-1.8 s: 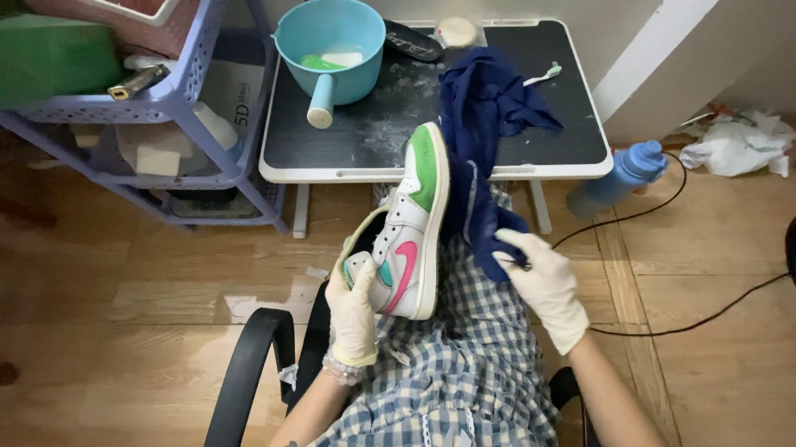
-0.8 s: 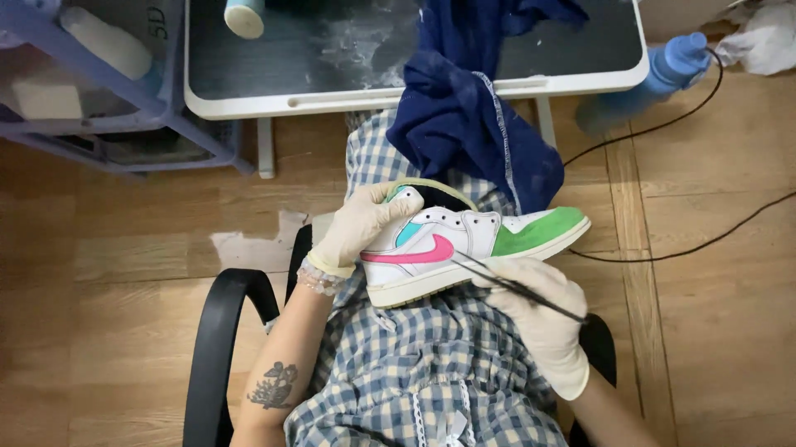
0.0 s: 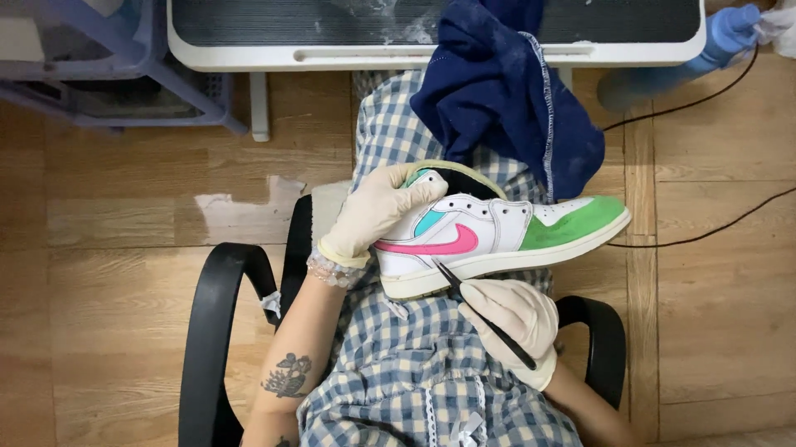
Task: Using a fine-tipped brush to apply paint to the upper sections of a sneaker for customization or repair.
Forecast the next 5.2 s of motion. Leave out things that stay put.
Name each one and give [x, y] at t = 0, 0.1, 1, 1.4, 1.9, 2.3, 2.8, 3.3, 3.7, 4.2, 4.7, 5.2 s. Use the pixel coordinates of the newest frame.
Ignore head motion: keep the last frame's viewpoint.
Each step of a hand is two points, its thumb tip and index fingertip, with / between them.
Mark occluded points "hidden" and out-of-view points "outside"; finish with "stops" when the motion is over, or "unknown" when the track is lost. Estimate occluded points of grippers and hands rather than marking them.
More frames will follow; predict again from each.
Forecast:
black tweezers: [485, 315] [489, 316] [493, 307] [544, 289] [544, 292] [514, 306] [539, 310] [531, 300] [496, 315] [489, 316] [531, 306] [505, 318]
left hand: [444, 181]/[444, 190] [444, 182]/[445, 190] [445, 182]/[448, 188] [445, 188]/[451, 184] [442, 193]/[447, 183] [439, 197]/[444, 185] [442, 199]/[444, 191] [440, 200]/[443, 188] [437, 199]/[439, 187] [439, 198]/[441, 185] [440, 203]/[438, 192] [430, 213]/[428, 200]
right hand: [464, 304]/[466, 289] [467, 303]/[469, 288] [474, 298]/[475, 282] [535, 284]/[526, 262] [526, 284]/[517, 263] [498, 306]/[500, 282] [516, 301]/[518, 278] [502, 293]/[512, 272] [476, 305]/[484, 287] [471, 304]/[477, 287] [504, 296]/[515, 275] [485, 308]/[490, 289]

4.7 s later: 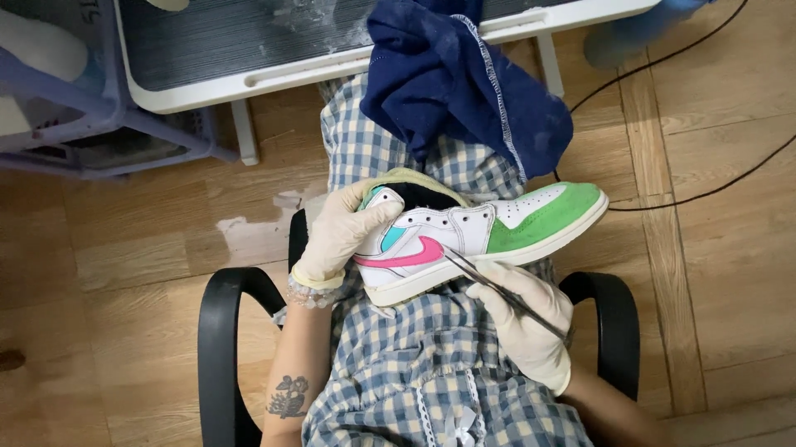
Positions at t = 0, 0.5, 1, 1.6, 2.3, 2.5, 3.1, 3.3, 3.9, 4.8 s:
black tweezers: [505, 294] [482, 310] [465, 314] [508, 309] [484, 317] [470, 321] [504, 315] [501, 316] [472, 318] [502, 306]
left hand: [400, 204]/[402, 192] [393, 215]/[394, 201] [386, 216]/[384, 211] [399, 225]/[398, 211] [395, 224]/[392, 214] [391, 223]/[390, 212] [399, 229]/[397, 219] [400, 229]/[398, 219] [387, 226]/[387, 217] [396, 232]/[395, 218]
right hand: [477, 288]/[485, 265] [462, 302]/[464, 283] [450, 303]/[448, 291] [485, 301]/[489, 279] [459, 308]/[462, 289] [453, 313]/[450, 295] [479, 305]/[482, 283] [471, 301]/[479, 280] [456, 310]/[451, 294] [465, 294]/[475, 275]

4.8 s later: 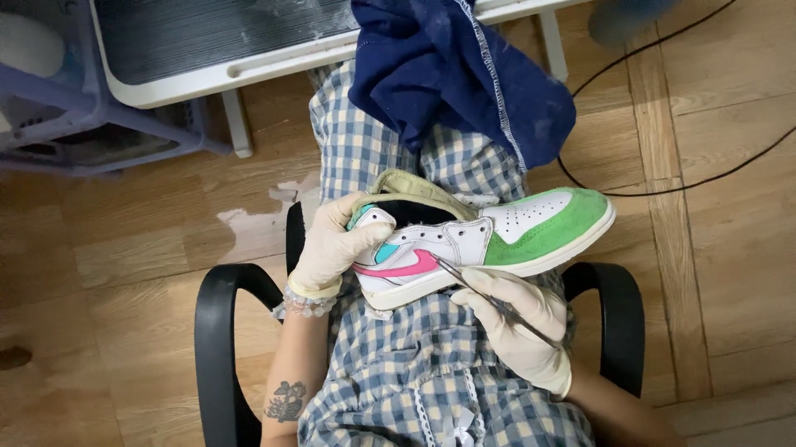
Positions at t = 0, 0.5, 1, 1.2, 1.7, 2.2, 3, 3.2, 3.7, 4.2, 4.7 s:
black tweezers: [500, 305] [470, 312] [503, 306] [502, 305] [477, 311] [479, 311] [491, 302] [477, 308] [492, 311] [489, 305] [478, 311]
right hand: [461, 293]/[471, 273] [456, 303]/[446, 290] [467, 296]/[476, 277] [470, 292]/[474, 272] [455, 303]/[451, 285] [456, 300]/[450, 284] [453, 296]/[458, 276] [454, 301]/[448, 285] [462, 302]/[460, 279] [452, 298]/[460, 275] [450, 302]/[449, 286]

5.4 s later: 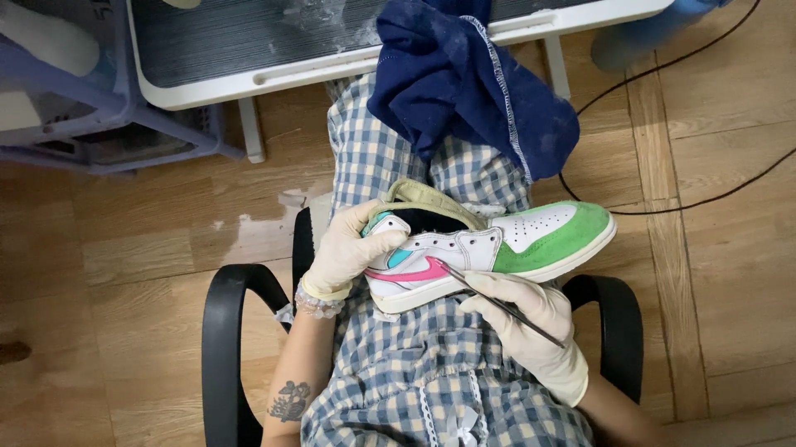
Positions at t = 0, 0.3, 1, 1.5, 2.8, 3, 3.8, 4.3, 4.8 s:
white, green and pink sneaker: [465, 252] [466, 252] [467, 252] [466, 251] [452, 218] [448, 219] [447, 219] [450, 238] [456, 256]
black tweezers: [501, 305] [497, 311] [503, 308] [506, 307] [489, 257] [481, 250] [480, 251] [512, 282] [598, 307]
left hand: [406, 235]/[403, 226] [405, 235]/[403, 227] [406, 234]/[404, 225] [408, 233]/[406, 224] [417, 181]/[412, 181] [414, 182]/[411, 179] [417, 184]/[411, 178] [378, 185]/[394, 170] [382, 246]/[377, 206]
right hand: [465, 304]/[476, 278] [466, 306]/[469, 287] [467, 302]/[476, 280] [474, 294]/[473, 276] [449, 236]/[448, 230] [443, 227]/[443, 221] [443, 230]/[443, 223] [470, 260]/[477, 252] [574, 290]/[585, 266]

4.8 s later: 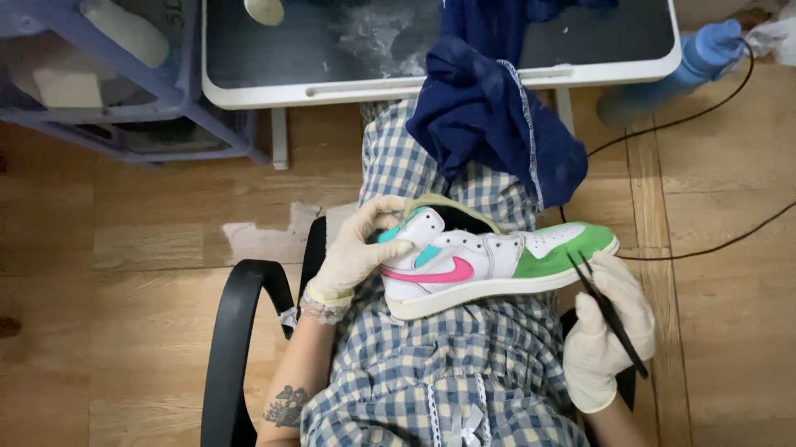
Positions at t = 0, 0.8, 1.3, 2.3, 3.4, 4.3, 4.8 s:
white, green and pink sneaker: [479, 261] [428, 300] [395, 293] [380, 297] [390, 311] [461, 314] [470, 269]
navy blue cloth: [488, 99] [488, 99] [489, 54] [454, 62] outside [542, 75] [542, 75]
black tweezers: [608, 314] [679, 348] [555, 177] [464, 228] hidden [795, 254] [648, 298]
left hand: [412, 245]/[409, 209] [400, 264]/[383, 242] [357, 237]/[337, 230] [353, 230]/[349, 228] [327, 247]/[351, 256] [388, 265]/[380, 231] [411, 207]/[411, 199]
right hand: [588, 297]/[597, 279] [653, 298]/[614, 274] [515, 181]/[528, 156] [417, 226]/[421, 207] outside outside/[681, 229] [623, 306]/[604, 272]

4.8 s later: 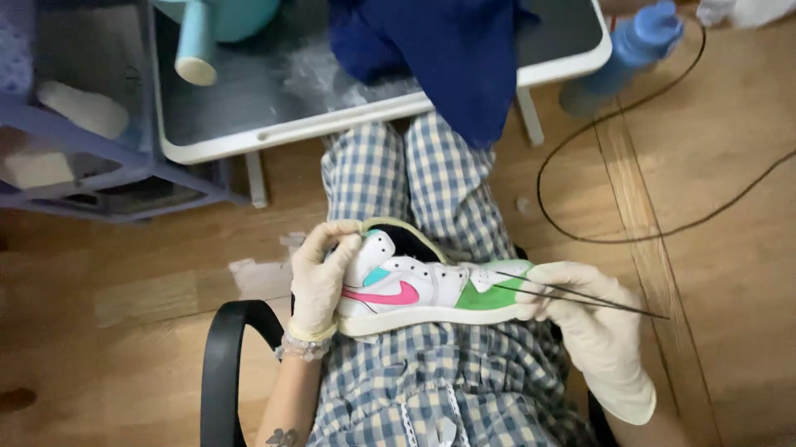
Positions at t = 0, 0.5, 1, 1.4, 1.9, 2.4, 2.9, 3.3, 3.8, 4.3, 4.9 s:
white, green and pink sneaker: [423, 288] [437, 280] [434, 281] [430, 281] [429, 281] [430, 282] [426, 282] [419, 283] [410, 275] [398, 274] [400, 271]
black tweezers: [580, 296] [570, 341] [527, 351] [521, 347] [525, 352] [518, 354] [515, 358] [484, 350] [432, 316] [420, 306] [430, 305]
left hand: [357, 238]/[358, 230] [401, 301]/[368, 243] [400, 289]/[352, 232] [388, 285]/[348, 233] [389, 286]/[347, 234] [388, 285]/[347, 235] [387, 286]/[345, 234] [384, 286]/[343, 236] [385, 283]/[349, 253] stops
right hand: [555, 307]/[541, 274] [538, 336]/[536, 317] [490, 330]/[490, 312] [486, 328]/[486, 314] [486, 331]/[485, 319] [480, 337]/[479, 323] [475, 344]/[475, 329] [452, 336]/[455, 321] [404, 303]/[403, 286] [397, 291]/[397, 278] [405, 291]/[406, 278]

